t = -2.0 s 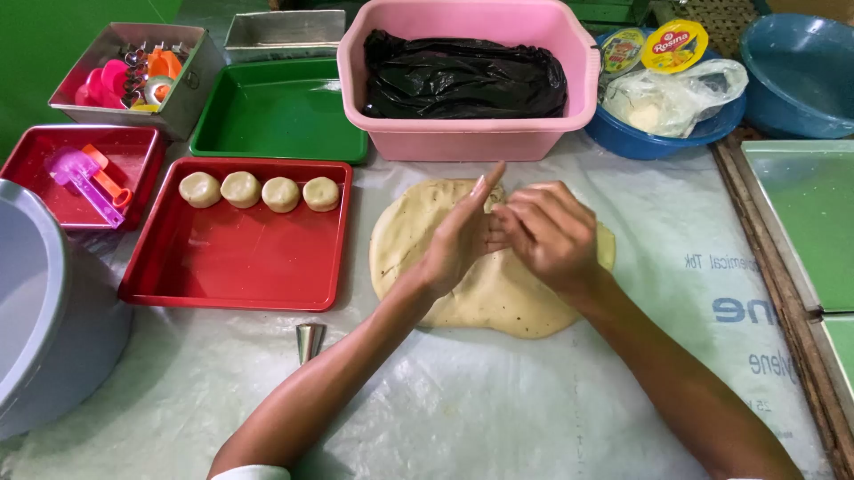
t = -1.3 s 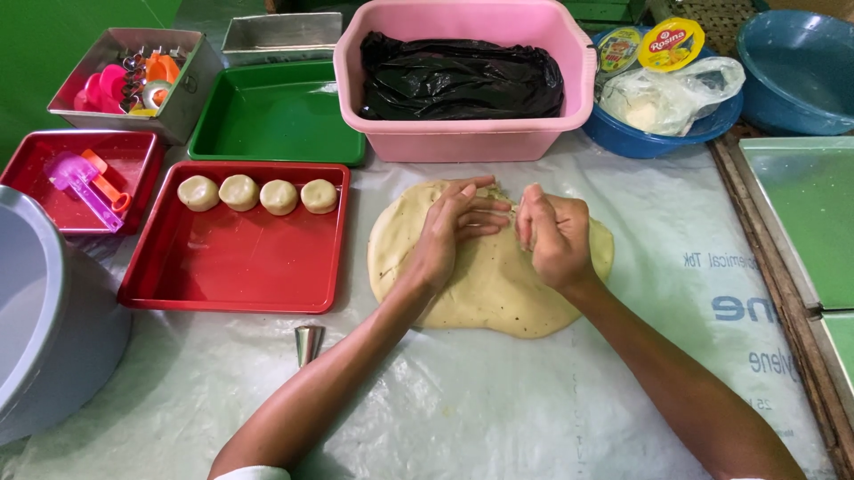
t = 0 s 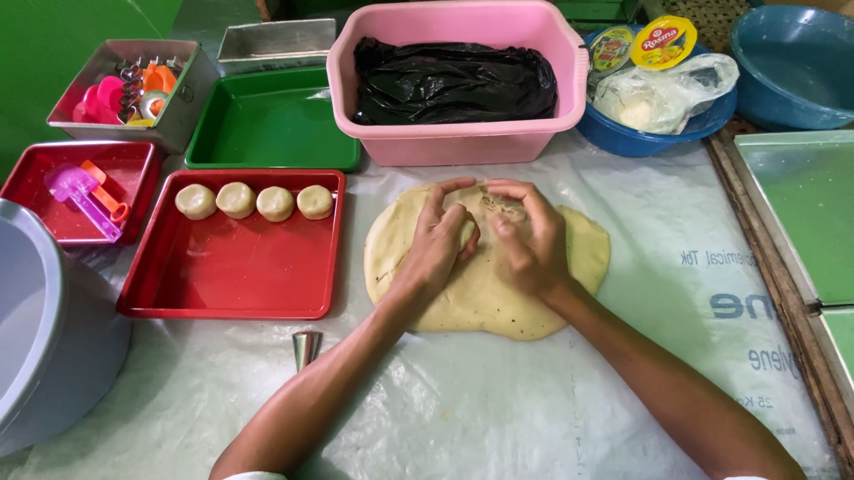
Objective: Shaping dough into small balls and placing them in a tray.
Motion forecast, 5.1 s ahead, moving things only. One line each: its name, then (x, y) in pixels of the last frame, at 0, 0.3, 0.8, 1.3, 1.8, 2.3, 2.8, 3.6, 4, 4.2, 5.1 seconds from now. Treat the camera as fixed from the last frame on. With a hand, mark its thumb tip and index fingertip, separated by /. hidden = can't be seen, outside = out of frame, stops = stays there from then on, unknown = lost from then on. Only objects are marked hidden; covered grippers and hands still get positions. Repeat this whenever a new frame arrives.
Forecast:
small pale dough ball: (466, 232) (482, 229) (478, 242) (472, 260) (505, 260) (540, 259) (505, 249) (543, 252) (550, 249) (554, 248) (493, 216)
left hand: (462, 217)/(472, 177) (457, 184)/(480, 179) (421, 177)/(452, 155) (438, 213)/(440, 128) (538, 291)/(513, 160) (566, 287)/(524, 177) (537, 238)/(478, 147) (578, 332)/(533, 187) (518, 223)/(467, 139) (593, 316)/(547, 181) (521, 232)/(480, 162)
right hand: (496, 214)/(487, 188) (470, 233)/(464, 193) (456, 248)/(434, 210) (491, 243)/(477, 175) (527, 212)/(514, 145) (582, 203)/(554, 128) (513, 227)/(494, 145) (584, 178)/(537, 129) (520, 209)/(498, 146) (585, 178)/(538, 134) (508, 220)/(494, 178)

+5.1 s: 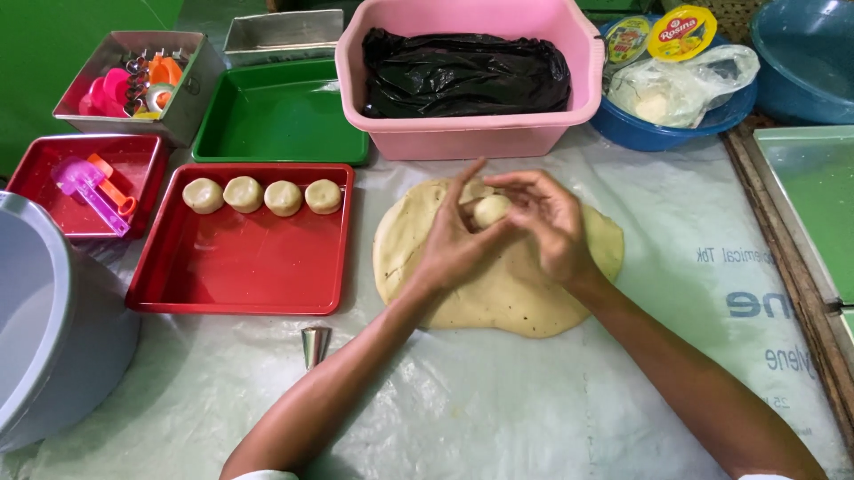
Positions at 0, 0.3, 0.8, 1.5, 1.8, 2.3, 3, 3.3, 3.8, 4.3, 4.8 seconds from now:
small pale dough ball: (491, 211) (474, 212) (482, 215) (487, 221) (490, 218) (485, 218) (504, 227) (502, 231) (490, 228) (499, 227) (488, 223)
left hand: (520, 227)/(479, 155) (481, 225)/(472, 164) (491, 207)/(467, 176) (496, 212)/(475, 169) (504, 219)/(484, 173) (497, 212)/(483, 169) (521, 246)/(491, 167) (515, 250)/(487, 169) (494, 212)/(476, 169) (510, 242)/(483, 167) (491, 208)/(471, 169)
right hand: (505, 215)/(492, 172) (477, 245)/(466, 190) (465, 233)/(486, 205) (469, 244)/(477, 200) (472, 236)/(483, 196) (470, 239)/(474, 194) (476, 233)/(485, 209) (473, 237)/(471, 197) (468, 248)/(466, 203) (479, 235)/(487, 204) (468, 250)/(466, 200)

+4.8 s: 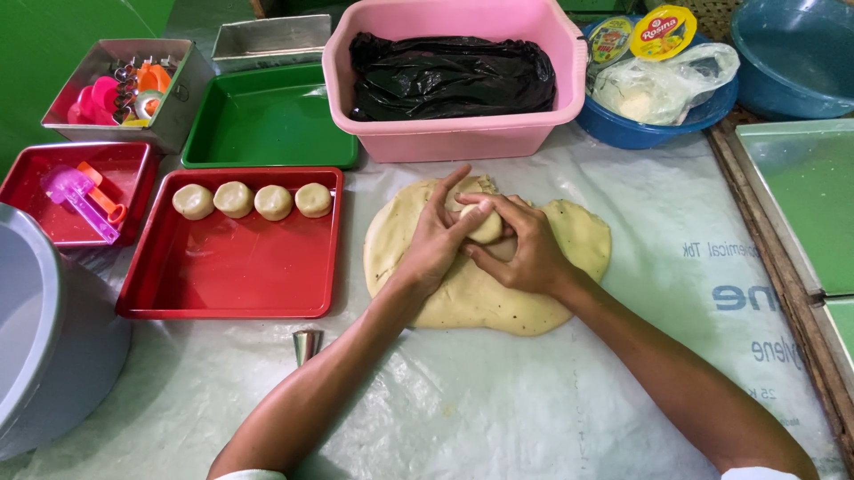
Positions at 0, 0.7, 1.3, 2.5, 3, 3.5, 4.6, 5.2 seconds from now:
small pale dough ball: (482, 223) (486, 224) (481, 216) (471, 206) (480, 204) (473, 199) (475, 192) (466, 203)
left hand: (484, 208)/(464, 170) (501, 234)/(470, 168) (502, 225)/(488, 172) (471, 200)/(452, 168) (480, 204)/(460, 169) (463, 191)/(479, 175) (473, 196)/(477, 169) (477, 203)/(469, 178)
right hand: (462, 251)/(459, 201) (478, 223)/(469, 206) (471, 232)/(474, 195) (471, 234)/(467, 179) (466, 224)/(481, 181) (473, 213)/(479, 182) (475, 206)/(489, 231) (497, 201)/(500, 205)

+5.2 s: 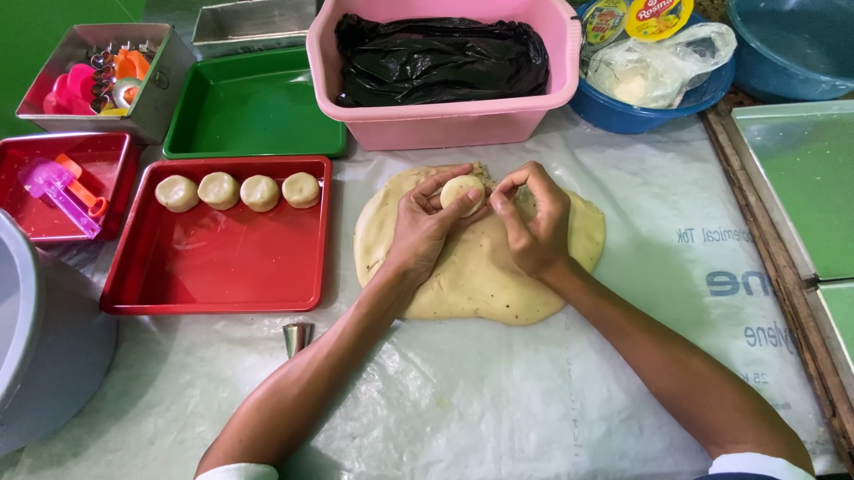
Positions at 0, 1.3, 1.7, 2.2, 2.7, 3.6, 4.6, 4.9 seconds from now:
small pale dough ball: (462, 195) (469, 205) (487, 219) (480, 217) (487, 225) (489, 212) (492, 223) (470, 194)
left hand: (473, 195)/(465, 169) (488, 209)/(462, 155) (502, 236)/(466, 155) (494, 216)/(475, 159) (503, 228)/(476, 159) (503, 228)/(479, 159) (505, 230)/(476, 159) (455, 182)/(437, 149)
right hand: (493, 192)/(497, 197) (467, 223)/(471, 186) (472, 215)/(461, 200) (458, 234)/(460, 200) (456, 232)/(461, 213) (465, 221)/(471, 192) (455, 235)/(460, 211) (462, 220)/(466, 174)

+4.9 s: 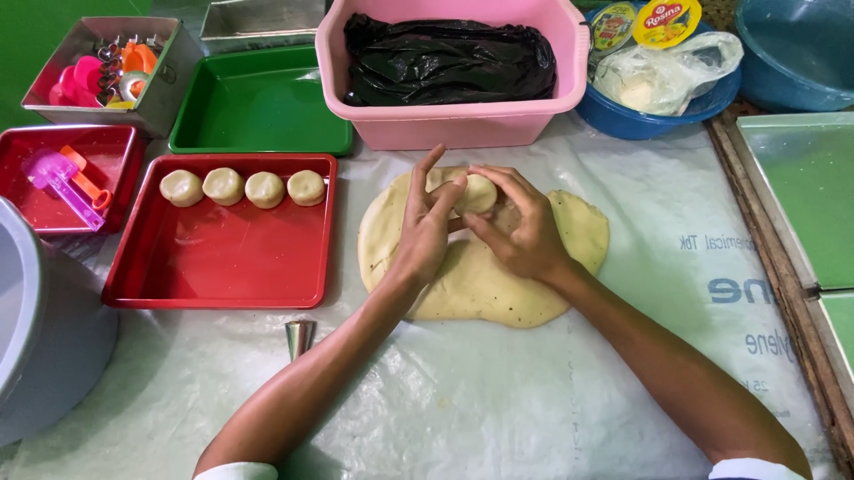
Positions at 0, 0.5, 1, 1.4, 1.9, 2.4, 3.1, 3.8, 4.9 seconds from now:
small pale dough ball: (474, 193) (475, 199) (473, 208) (487, 220) (494, 220) (492, 223) (494, 219) (497, 223) (489, 210)
left hand: (459, 182)/(441, 148) (470, 187)/(455, 169) (476, 199)/(448, 156) (499, 233)/(465, 157) (504, 238)/(472, 152) (499, 218)/(471, 160) (506, 235)/(472, 159) (507, 240)/(477, 157) (501, 229)/(466, 160)
right hand: (465, 219)/(470, 174) (475, 207)/(474, 194) (458, 230)/(461, 185) (465, 231)/(463, 185) (462, 228)/(472, 211) (459, 236)/(465, 214) (466, 220)/(469, 208) (462, 231)/(465, 204) (466, 219)/(474, 196)

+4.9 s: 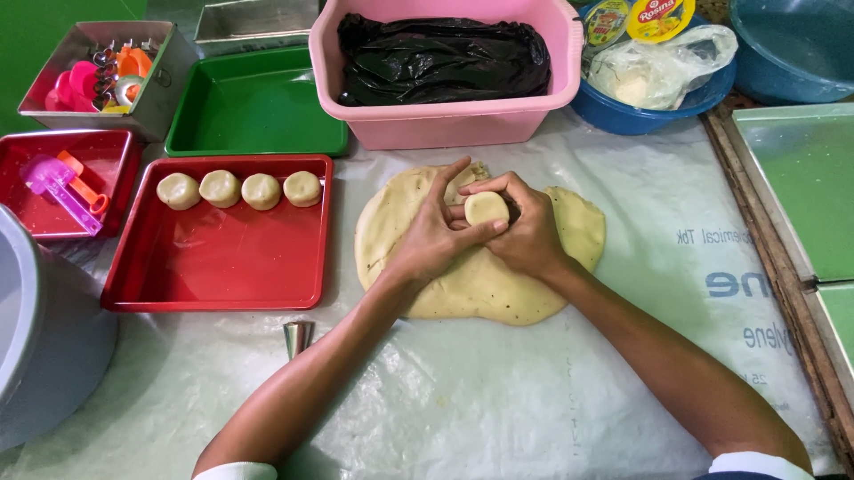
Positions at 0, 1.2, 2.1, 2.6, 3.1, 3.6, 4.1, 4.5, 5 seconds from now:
small pale dough ball: (486, 209) (478, 186) (187, 213) (172, 227) (182, 220) stops
left hand: (498, 228)/(462, 159) (410, 176)/(430, 168) (487, 220)/(464, 188) (458, 196)/(481, 205) (439, 195)/(473, 211) (479, 205)/(489, 202) (528, 202)/(537, 188) (518, 193)/(522, 177) (510, 199)/(512, 180)
right hand: (462, 219)/(470, 195) (467, 208)/(472, 160) (178, 243)/(144, 217) (162, 244)/(146, 220) (182, 238)/(165, 221) (209, 220)/(187, 203) (590, 165)/(589, 152) (583, 164)/(587, 170) (564, 160)/(589, 179)

